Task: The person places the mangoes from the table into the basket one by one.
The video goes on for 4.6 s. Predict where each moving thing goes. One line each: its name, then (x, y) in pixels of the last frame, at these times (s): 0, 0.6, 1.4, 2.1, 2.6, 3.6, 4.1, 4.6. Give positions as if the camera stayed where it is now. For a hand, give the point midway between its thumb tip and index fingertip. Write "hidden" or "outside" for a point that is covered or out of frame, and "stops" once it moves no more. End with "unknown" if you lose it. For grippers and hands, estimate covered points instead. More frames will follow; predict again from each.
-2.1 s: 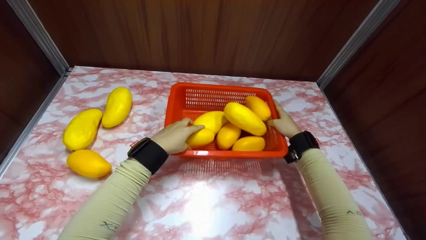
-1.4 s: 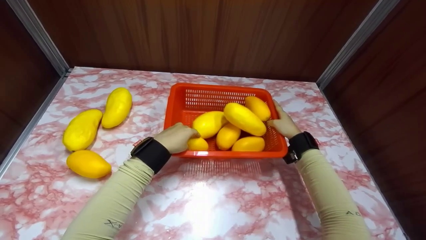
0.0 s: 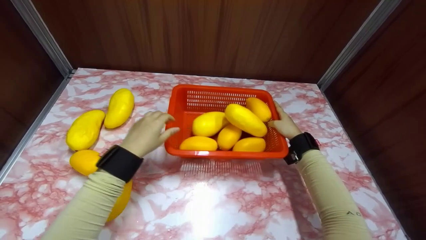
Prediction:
orange-yellow mango: (120, 200) (120, 200) (120, 200) (116, 199) (119, 195) (134, 182) (136, 180) (143, 159)
left hand: (179, 125) (159, 148) (143, 178) (136, 186) (140, 186) (151, 178) (149, 176) (158, 155)

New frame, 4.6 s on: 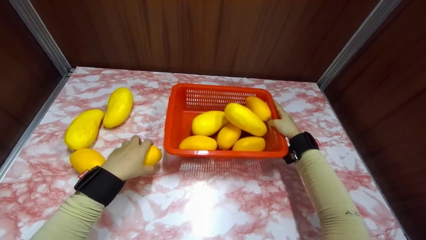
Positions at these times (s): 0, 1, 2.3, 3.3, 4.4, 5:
orange-yellow mango: (142, 159) (160, 129) (200, 130) (208, 133) stops
left hand: (157, 154) (169, 124) (209, 129) (214, 133) (205, 130) (181, 125)

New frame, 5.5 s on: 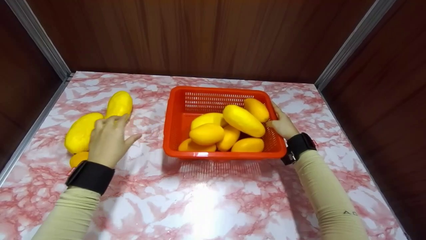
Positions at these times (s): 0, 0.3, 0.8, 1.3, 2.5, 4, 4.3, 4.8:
small orange-yellow mango: (81, 160) (81, 160) (81, 160) (92, 167) (99, 168) (145, 124) (156, 121) (175, 116)
left hand: (138, 122) (120, 130) (109, 143) (106, 151) (109, 159) (150, 120) (159, 117) (176, 116)

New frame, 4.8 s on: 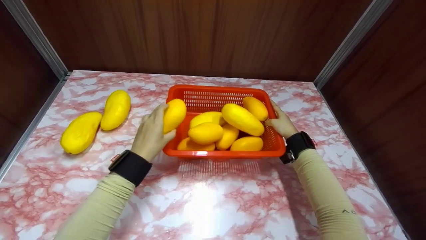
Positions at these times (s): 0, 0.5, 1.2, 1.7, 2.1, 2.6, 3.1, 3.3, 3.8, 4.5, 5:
small orange-yellow mango: (173, 115) (185, 121) (185, 121) (186, 126) stops
left hand: (175, 115) (189, 122) (189, 122) (188, 129) (189, 126) (172, 113) (148, 113) (137, 113) (125, 117) (123, 117) (118, 115)

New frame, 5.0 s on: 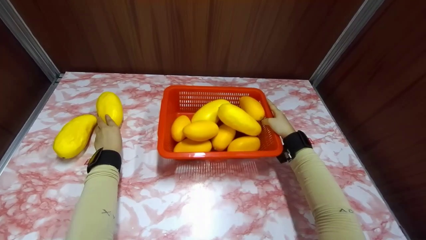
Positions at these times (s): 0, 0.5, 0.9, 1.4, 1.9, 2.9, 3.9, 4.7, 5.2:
large yellow mango: (109, 109) (110, 110) (113, 110) (116, 108) (125, 97) (174, 92) (187, 103) (189, 105) (189, 106)
left hand: (112, 117) (112, 116) (113, 116) (116, 115) (126, 106) (169, 101) (183, 111) stops

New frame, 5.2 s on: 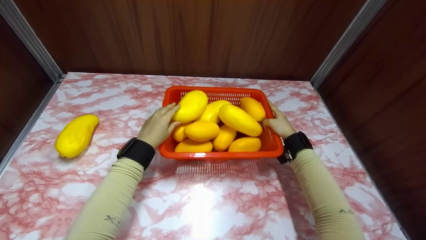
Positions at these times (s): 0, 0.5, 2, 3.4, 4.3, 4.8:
large wrinkled yellow mango: (77, 136) (77, 136) (77, 136) (79, 132) (85, 120) (101, 107)
left hand: (184, 111) (181, 110) (97, 120) (81, 131) (88, 121) (102, 111)

